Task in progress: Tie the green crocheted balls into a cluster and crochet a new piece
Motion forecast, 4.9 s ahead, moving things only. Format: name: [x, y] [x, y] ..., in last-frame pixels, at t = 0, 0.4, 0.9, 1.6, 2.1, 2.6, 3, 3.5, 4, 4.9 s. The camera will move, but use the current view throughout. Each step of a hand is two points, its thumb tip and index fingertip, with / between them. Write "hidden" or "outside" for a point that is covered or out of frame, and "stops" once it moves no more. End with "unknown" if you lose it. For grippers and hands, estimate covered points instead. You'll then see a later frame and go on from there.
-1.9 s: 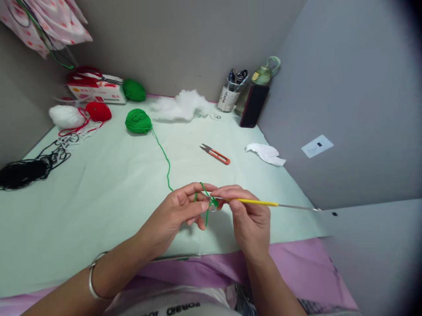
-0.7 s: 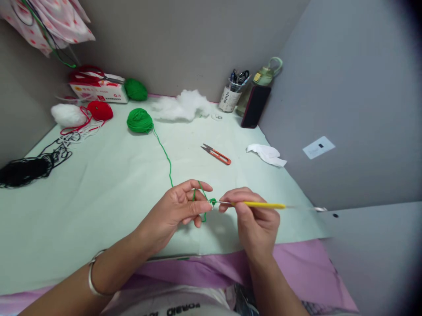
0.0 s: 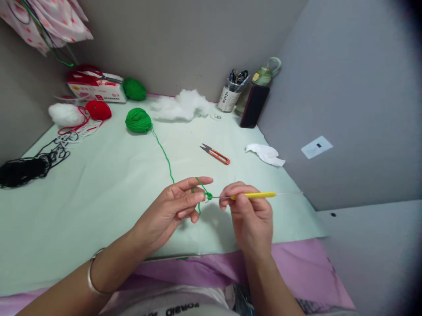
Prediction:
yellow-handled crochet hook: [255, 196] [258, 196] [255, 190] [249, 198] [218, 241] [245, 212] [257, 190] [254, 186] [252, 193] [243, 240]
left hand: [208, 195]/[213, 182] [209, 194]/[212, 183] [208, 192]/[209, 181] [208, 194]/[214, 185] [208, 191]/[212, 183] [211, 195]/[211, 178] [207, 193]/[213, 185] [205, 195]/[215, 184] [210, 197]/[215, 190] [210, 195]/[215, 181]
right hand: [239, 194]/[227, 195] [237, 197]/[223, 196] [236, 193]/[223, 193] [229, 193]/[219, 194] [213, 212]/[199, 208] [220, 199]/[210, 195] [239, 190]/[230, 192] [241, 186]/[232, 189] [232, 192]/[222, 194] [221, 209]/[211, 202]

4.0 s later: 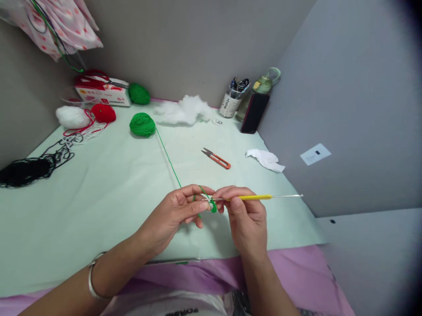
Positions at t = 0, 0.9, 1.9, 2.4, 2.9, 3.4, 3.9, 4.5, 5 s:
yellow-handled crochet hook: [252, 197] [242, 244] [255, 196] [265, 212] [266, 199] [263, 204] [258, 201] [253, 204] [245, 249]
left hand: [211, 201]/[215, 195] [211, 199]/[216, 186] [213, 202]/[217, 188] [210, 198]/[214, 184] [209, 197]/[214, 185] [213, 202]/[218, 189] [213, 202]/[213, 181] [214, 202]/[219, 190] [211, 199]/[217, 187]
right hand: [232, 197]/[223, 199] [221, 213]/[212, 206] [237, 196]/[227, 198] [236, 204]/[226, 201] [243, 197]/[233, 196] [239, 203]/[228, 202] [235, 202]/[224, 201] [234, 198]/[225, 199] [222, 215]/[213, 210]

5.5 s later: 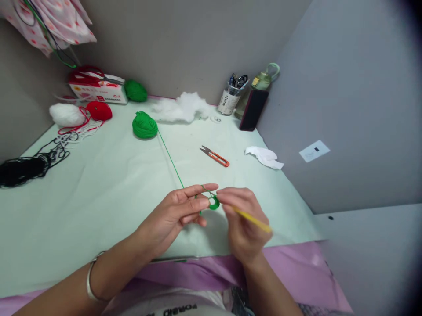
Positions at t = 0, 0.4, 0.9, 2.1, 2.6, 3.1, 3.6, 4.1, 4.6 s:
yellow-handled crochet hook: [252, 219] [254, 200] [223, 248] [251, 232] [245, 227] [257, 196] [250, 198] [251, 197] [231, 252]
right hand: [228, 203]/[219, 199] [232, 197]/[223, 197] [215, 215]/[202, 213] [225, 211]/[215, 205] [220, 208]/[212, 201] [242, 194]/[232, 195] [231, 197]/[223, 195] [229, 197]/[223, 198] [217, 213]/[205, 211]

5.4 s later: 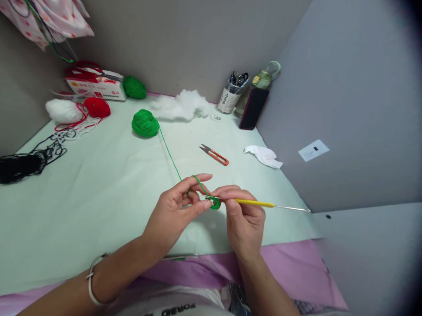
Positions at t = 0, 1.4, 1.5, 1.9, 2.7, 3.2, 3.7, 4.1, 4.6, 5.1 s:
yellow-handled crochet hook: [253, 203] [251, 188] [249, 195] [259, 202] [253, 196] [250, 237] [249, 217] [251, 197] [238, 253] [249, 204]
small green crochet piece: [215, 203] [209, 206] [212, 209] [205, 205] [209, 206] [207, 206] [211, 203] [208, 204] [206, 199] [210, 201]
left hand: [213, 201]/[209, 177] [210, 201]/[218, 184] [212, 203]/[218, 185] [206, 197]/[212, 182] [209, 198]/[212, 180] [208, 197]/[214, 184] [209, 196]/[214, 183] [211, 201]/[217, 187] [207, 196]/[211, 181] [211, 198]/[210, 177]
right hand: [228, 199]/[221, 199] [237, 190]/[229, 196] [230, 196]/[222, 199] [230, 202]/[220, 202] [231, 196]/[221, 199] [220, 209]/[210, 205] [224, 203]/[216, 199] [227, 194]/[219, 195] [216, 210]/[202, 210] [224, 199]/[214, 198]

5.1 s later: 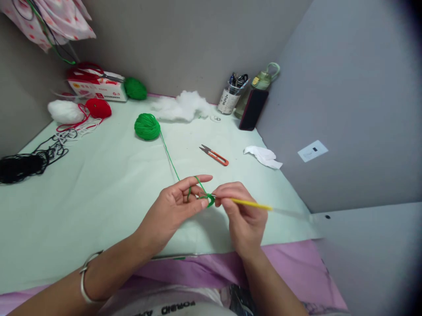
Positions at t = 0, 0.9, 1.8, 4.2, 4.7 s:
yellow-handled crochet hook: [249, 204] [247, 194] [212, 150] [189, 166] [207, 153]
small green crochet piece: [210, 201] [209, 202] [188, 165] [180, 173] [180, 166]
left hand: [211, 198]/[211, 177] [211, 197]/[215, 183] [190, 155]/[187, 138] [180, 167]/[181, 163] [178, 156]/[178, 148]
right hand: [224, 199]/[214, 198] [225, 193]/[217, 193] [189, 156]/[184, 155] [181, 169]/[174, 164] [184, 156]/[175, 155]

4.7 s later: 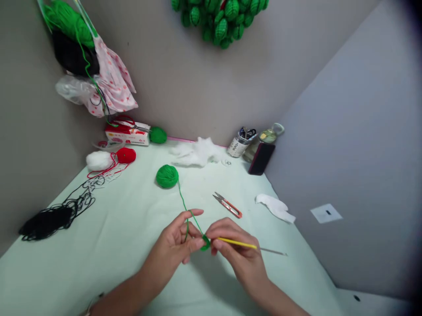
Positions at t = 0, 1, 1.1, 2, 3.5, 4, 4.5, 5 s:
yellow-handled crochet hook: [237, 243] [241, 202] [230, 231] [245, 193] [204, 235] [207, 233] [232, 203] [203, 234]
small green crochet piece: [206, 243] [198, 201] [198, 198] [197, 194] [200, 200] [200, 198] [204, 204] [200, 200]
left hand: [207, 236]/[201, 213] [199, 191]/[199, 177] [199, 193]/[198, 176] [197, 188]/[203, 183] [201, 195]/[206, 187] [201, 196]/[203, 183] [203, 200]/[208, 188] [202, 196]/[205, 185]
right hand: [214, 241]/[206, 240] [219, 198]/[207, 199] [206, 210]/[195, 200] [225, 191]/[216, 189] [199, 213]/[187, 208] [201, 208]/[192, 201] [212, 196]/[205, 196] [200, 214]/[189, 203]

